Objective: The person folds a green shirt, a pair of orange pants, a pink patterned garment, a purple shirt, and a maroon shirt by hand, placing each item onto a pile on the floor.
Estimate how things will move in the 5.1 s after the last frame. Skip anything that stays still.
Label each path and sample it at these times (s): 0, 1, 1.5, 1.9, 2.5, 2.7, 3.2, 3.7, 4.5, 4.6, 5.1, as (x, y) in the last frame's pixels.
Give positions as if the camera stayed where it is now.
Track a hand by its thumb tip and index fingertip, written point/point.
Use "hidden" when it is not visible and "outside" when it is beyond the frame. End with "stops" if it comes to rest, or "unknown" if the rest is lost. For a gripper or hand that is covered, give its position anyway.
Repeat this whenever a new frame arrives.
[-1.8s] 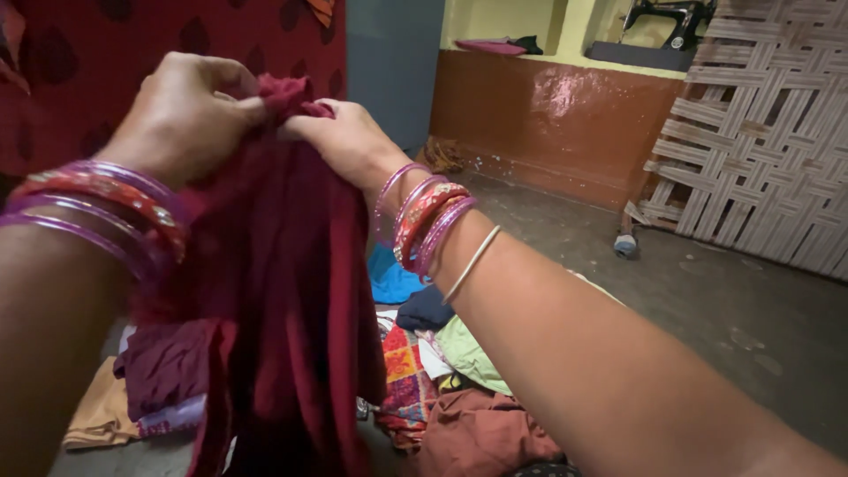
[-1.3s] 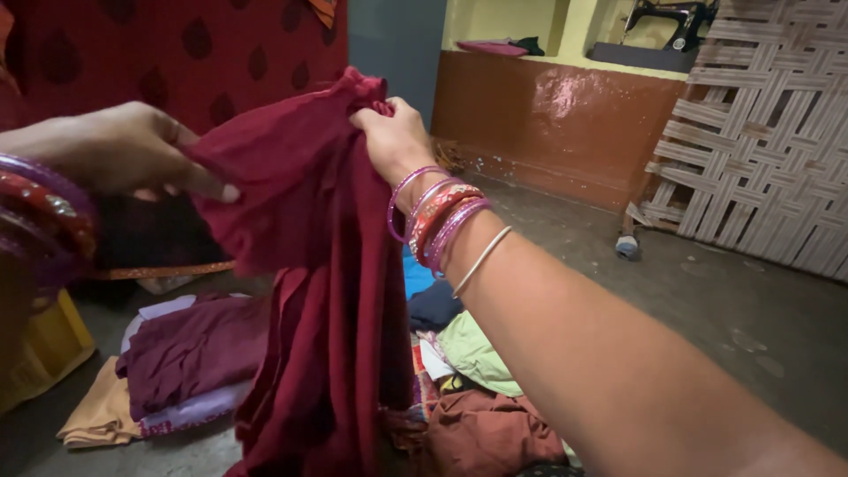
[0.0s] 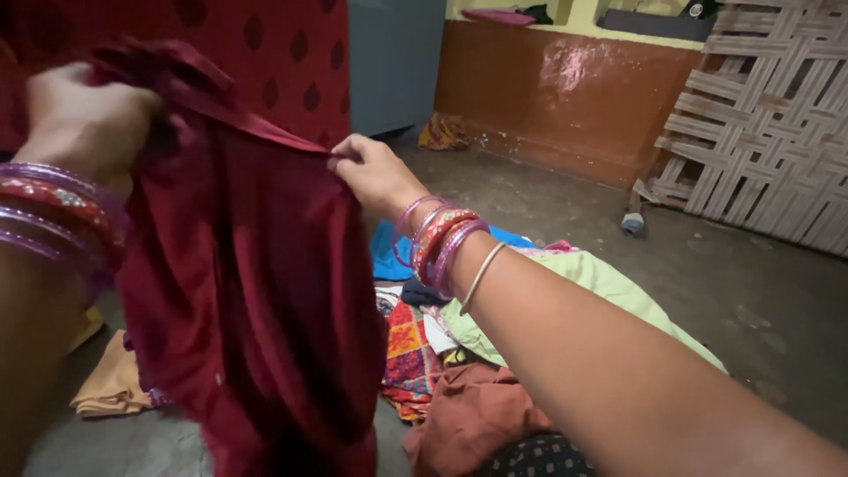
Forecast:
maroon garment: (252, 272) (277, 281) (270, 309) (307, 346) (298, 347) (293, 351) (296, 312) (308, 286) (309, 284) (304, 292) (299, 300)
left hand: (140, 88)/(125, 80) (208, 117)/(196, 117) (225, 169)/(173, 153) (306, 187)/(308, 177) (319, 180)/(320, 167) (294, 175)/(292, 152) (296, 155)/(301, 102) (300, 217)/(292, 200) (277, 149)/(276, 141) (271, 137)/(274, 133) (305, 120)/(301, 115)
right hand: (331, 167)/(332, 163) (294, 192)/(295, 177) (348, 188)/(345, 212) (335, 196)/(332, 202) (321, 166)/(320, 180) (285, 154)/(288, 169) (304, 155)/(290, 151) (358, 98)/(335, 76) (428, 79)/(403, 68) (412, 80)/(385, 88) (319, 162)/(323, 167)

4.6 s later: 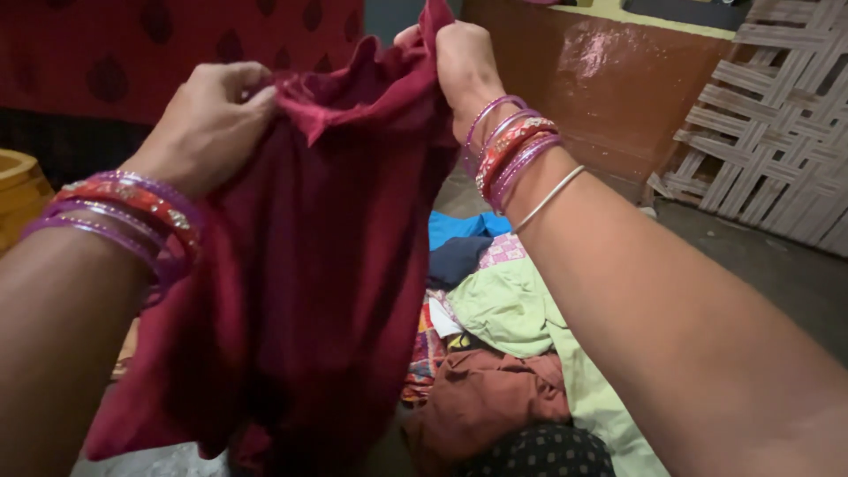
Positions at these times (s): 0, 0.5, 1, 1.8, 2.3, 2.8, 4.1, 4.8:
maroon garment: (311, 258) (307, 266) (331, 243) (362, 232) (318, 273) (303, 292) (314, 205) outside
left hand: (280, 88)/(282, 86) (317, 70)/(312, 65) (232, 166)/(241, 138) (171, 179)/(135, 178) (163, 139)/(184, 90) (260, 93)/(280, 112) (251, 125)/(252, 94) outside
right hand: (433, 32)/(403, 40) (331, 119)/(334, 126) (380, 30)/(371, 58) (477, 38)/(466, 62) (385, 75)/(386, 84) (285, 112)/(288, 90) (339, 24)/outside outside

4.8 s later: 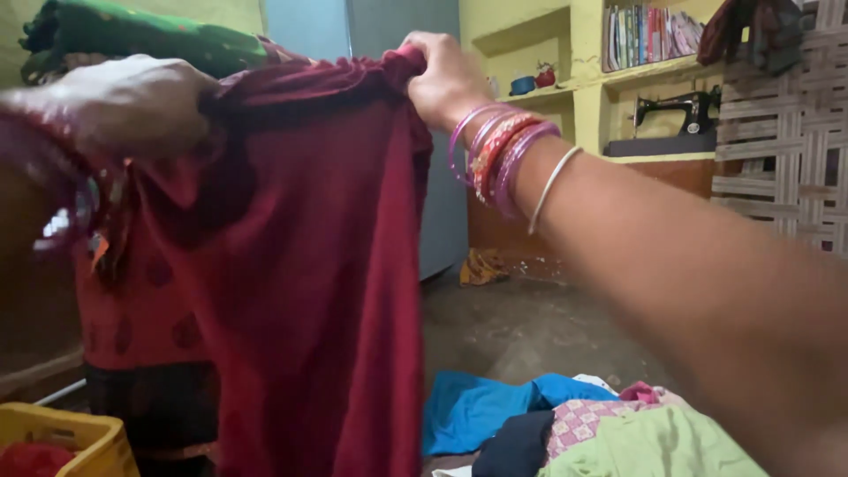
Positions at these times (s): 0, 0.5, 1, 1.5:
maroon garment: (311, 258) (317, 281) (309, 245) outside
left hand: (169, 133)/(177, 129) (178, 167)/(140, 153) (190, 78)/(201, 55) outside
right hand: (406, 73)/(398, 63) (399, 133)/(385, 121) (445, 40)/(438, 51) (473, 326)/(461, 334)

